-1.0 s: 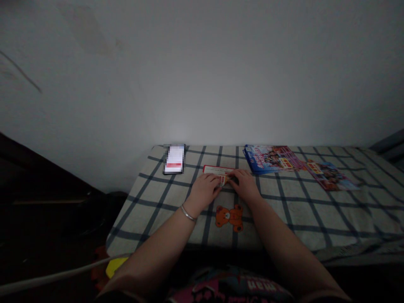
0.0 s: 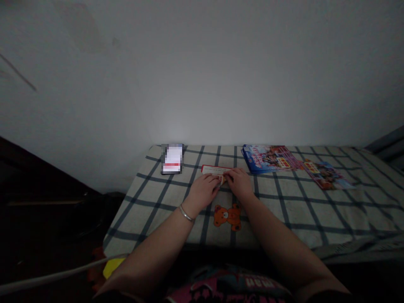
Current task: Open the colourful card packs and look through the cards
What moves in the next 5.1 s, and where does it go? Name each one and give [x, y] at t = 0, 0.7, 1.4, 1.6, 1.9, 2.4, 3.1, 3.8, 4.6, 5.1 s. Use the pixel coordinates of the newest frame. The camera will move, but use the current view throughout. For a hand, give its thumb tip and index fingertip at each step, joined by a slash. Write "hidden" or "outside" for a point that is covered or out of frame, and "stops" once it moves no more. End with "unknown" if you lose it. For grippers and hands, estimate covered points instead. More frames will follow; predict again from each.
right hand: [226, 176]/[224, 175] [224, 188]/[220, 187] [228, 185]/[224, 184] [231, 182]/[228, 181] [235, 180]/[233, 178] [228, 184]/[227, 184] [220, 193]/[219, 195] [221, 193]/[218, 194] [227, 183]/[225, 173] [227, 182]/[226, 173]

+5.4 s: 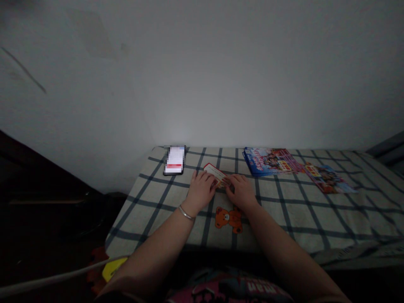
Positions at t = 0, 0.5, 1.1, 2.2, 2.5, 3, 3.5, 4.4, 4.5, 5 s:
left hand: [214, 186]/[217, 181] [218, 189]/[219, 181] [215, 186]/[217, 177] [216, 188]/[218, 185] [213, 188]/[217, 186] [212, 188]/[215, 190] [216, 188]/[219, 185] [216, 189]/[220, 186] [216, 189]/[220, 185] [217, 189]/[219, 183]

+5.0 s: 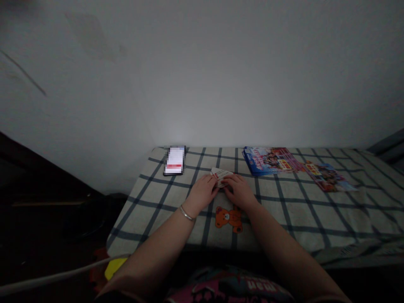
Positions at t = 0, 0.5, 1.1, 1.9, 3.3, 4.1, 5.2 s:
left hand: [217, 189]/[219, 182] [217, 186]/[218, 183] [218, 187]/[216, 184] [216, 185]/[215, 183] [220, 192]/[228, 186] [217, 187]/[214, 188] [219, 192]/[225, 186]
right hand: [226, 188]/[221, 183] [227, 186]/[223, 183] [226, 186]/[224, 186] [227, 181]/[226, 181] [229, 178]/[229, 179] stops

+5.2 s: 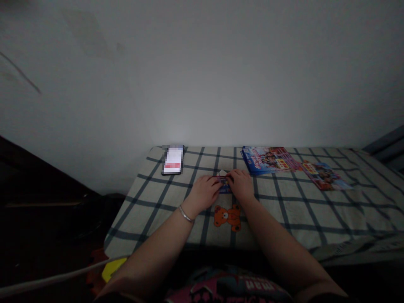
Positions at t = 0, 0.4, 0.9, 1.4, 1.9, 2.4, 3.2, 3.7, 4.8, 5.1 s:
left hand: [218, 192]/[223, 185] [219, 192]/[223, 185] [219, 190]/[223, 185] [215, 187]/[218, 185] [209, 186]/[211, 185] [208, 184]/[209, 185] [215, 186]/[215, 176] [215, 188]/[218, 177] [225, 188]/[221, 171] [222, 188]/[222, 172]
right hand: [228, 177]/[227, 177] [228, 178]/[227, 177] [230, 181]/[229, 173] [238, 182]/[235, 174] [243, 182]/[237, 174] [243, 182]/[236, 174] [232, 182]/[228, 180] [230, 182]/[227, 179] stops

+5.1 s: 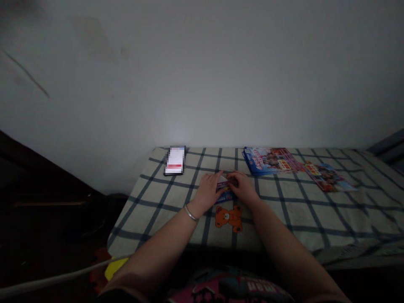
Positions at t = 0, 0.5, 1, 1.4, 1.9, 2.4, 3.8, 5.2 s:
folded colourful paper flyer: [224, 187] [223, 185] [224, 182] [224, 181] [221, 182] [219, 179] stops
left hand: [223, 189]/[223, 173] [218, 184]/[224, 176] [217, 183]/[223, 180] [216, 183]/[222, 181] [218, 188]/[223, 182] [215, 186]/[222, 183] [220, 190]/[224, 188] [220, 191]/[228, 187]
right hand: [230, 184]/[227, 178] [232, 181]/[229, 180] [234, 180]/[230, 180] [233, 183]/[229, 181] [228, 186]/[224, 184] [226, 189]/[224, 187] [228, 184]/[229, 183] [232, 181]/[229, 180]

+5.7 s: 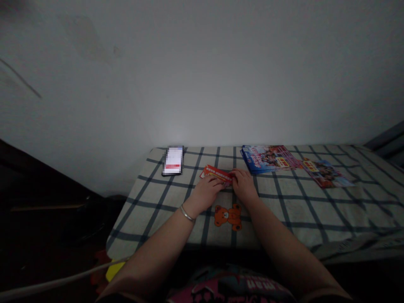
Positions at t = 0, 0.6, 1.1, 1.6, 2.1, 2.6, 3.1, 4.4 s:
left hand: [219, 190]/[226, 188] [217, 191]/[225, 187] [217, 189]/[224, 185] [216, 185]/[216, 181] [211, 182]/[210, 173] [211, 184]/[218, 179] [210, 182]/[213, 180] [221, 192]/[216, 181]
right hand: [234, 177]/[229, 174] [232, 179]/[228, 176] [231, 180]/[229, 176] [232, 181]/[228, 177] [230, 182]/[225, 180] [232, 180]/[226, 178] [228, 184]/[224, 181] [224, 191]/[222, 178]

